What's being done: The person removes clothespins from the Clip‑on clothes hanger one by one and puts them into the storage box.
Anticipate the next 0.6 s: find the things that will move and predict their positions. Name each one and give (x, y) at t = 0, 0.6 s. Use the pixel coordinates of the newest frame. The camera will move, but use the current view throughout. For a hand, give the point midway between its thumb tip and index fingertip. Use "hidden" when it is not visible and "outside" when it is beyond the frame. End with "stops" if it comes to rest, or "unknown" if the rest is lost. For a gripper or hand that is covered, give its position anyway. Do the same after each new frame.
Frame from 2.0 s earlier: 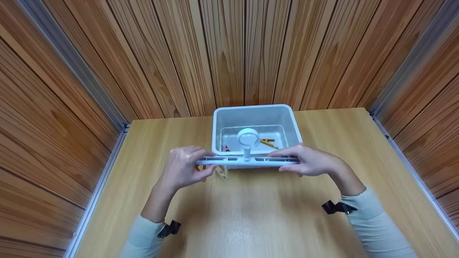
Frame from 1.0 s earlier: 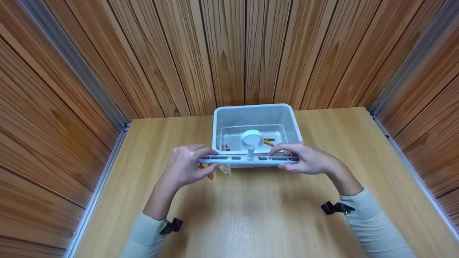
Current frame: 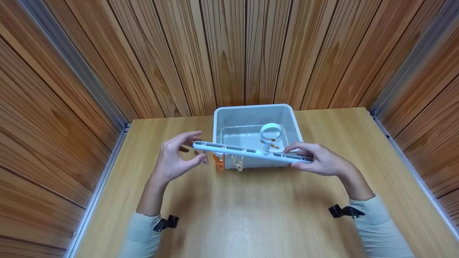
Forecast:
pink clothespin: (203, 158) (206, 145)
orange clothespin: (219, 162) (224, 152)
cream clothespin: (238, 163) (242, 155)

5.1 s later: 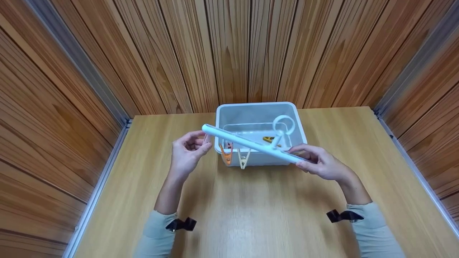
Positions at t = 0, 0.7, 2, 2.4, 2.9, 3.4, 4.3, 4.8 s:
pink clothespin: (206, 140) (210, 144) (212, 143) (213, 145) (212, 148) stops
left hand: (212, 139) (217, 146) (212, 140) (213, 140) (220, 144) (216, 152) (214, 150) (218, 144)

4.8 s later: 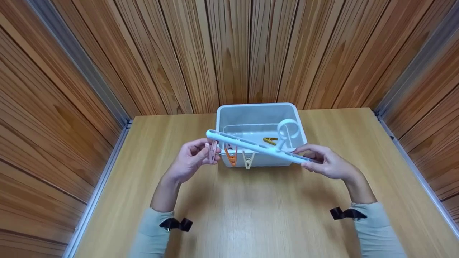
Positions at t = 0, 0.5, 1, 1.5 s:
pink clothespin: (212, 152) (213, 144) (215, 140) (216, 145)

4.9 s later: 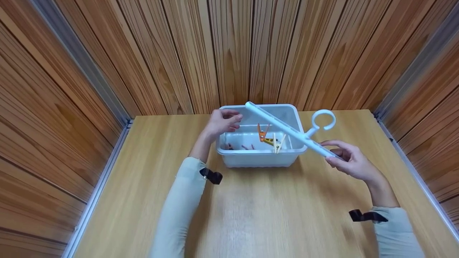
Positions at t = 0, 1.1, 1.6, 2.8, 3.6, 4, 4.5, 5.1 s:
light blue clip-on hanger: hidden (295, 125) (286, 126) (276, 130) (277, 132) stops
orange clothespin: hidden (253, 122) (245, 123) (236, 129) stops
cream clothespin: hidden (269, 132) (261, 132) (252, 138) (253, 140) (253, 141) stops

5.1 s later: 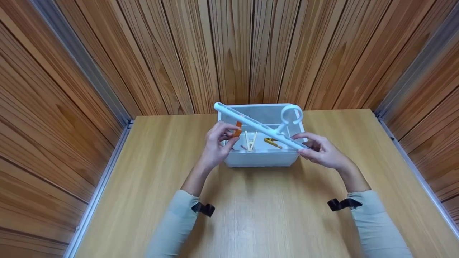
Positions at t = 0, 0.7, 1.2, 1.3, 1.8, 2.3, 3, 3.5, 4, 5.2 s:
light blue clip-on hanger: (275, 134) (275, 135) (277, 136) (277, 136) (283, 131) (287, 132) (289, 133) (289, 133) (290, 132) (285, 128)
orange clothespin: (237, 130) (238, 131) (239, 131) (239, 130) (235, 128) (234, 124) (235, 118) (237, 118) (239, 117) (267, 133)
cream clothespin: (250, 142) (251, 144) (252, 145) (253, 145) (259, 137) (263, 138) (266, 138) (265, 138) (265, 138) (260, 133)
left hand: (243, 135) (245, 134) (244, 136) (243, 136) (240, 134) (239, 128) (239, 121) (241, 120) (241, 117) (238, 122)
right hand: (300, 146) (301, 148) (302, 148) (303, 148) (307, 146) (309, 147) (312, 148) (313, 148) (312, 148) (310, 142)

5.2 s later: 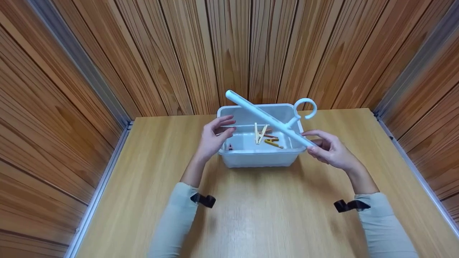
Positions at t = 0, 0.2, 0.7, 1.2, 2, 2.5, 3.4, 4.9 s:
light blue clip-on hanger: (285, 128) (281, 128) (274, 126) (269, 127) (265, 129) (264, 131) (262, 134) (262, 135)
cream clothespin: (259, 134) (256, 134) (249, 131) (242, 132) (239, 133) (236, 132) stops
left hand: (237, 123) (236, 125) (237, 130) (240, 132) (243, 131) (241, 130) stops
right hand: (309, 143) (306, 142) (299, 142) (293, 142) (289, 144) (288, 146) (286, 148) (285, 150)

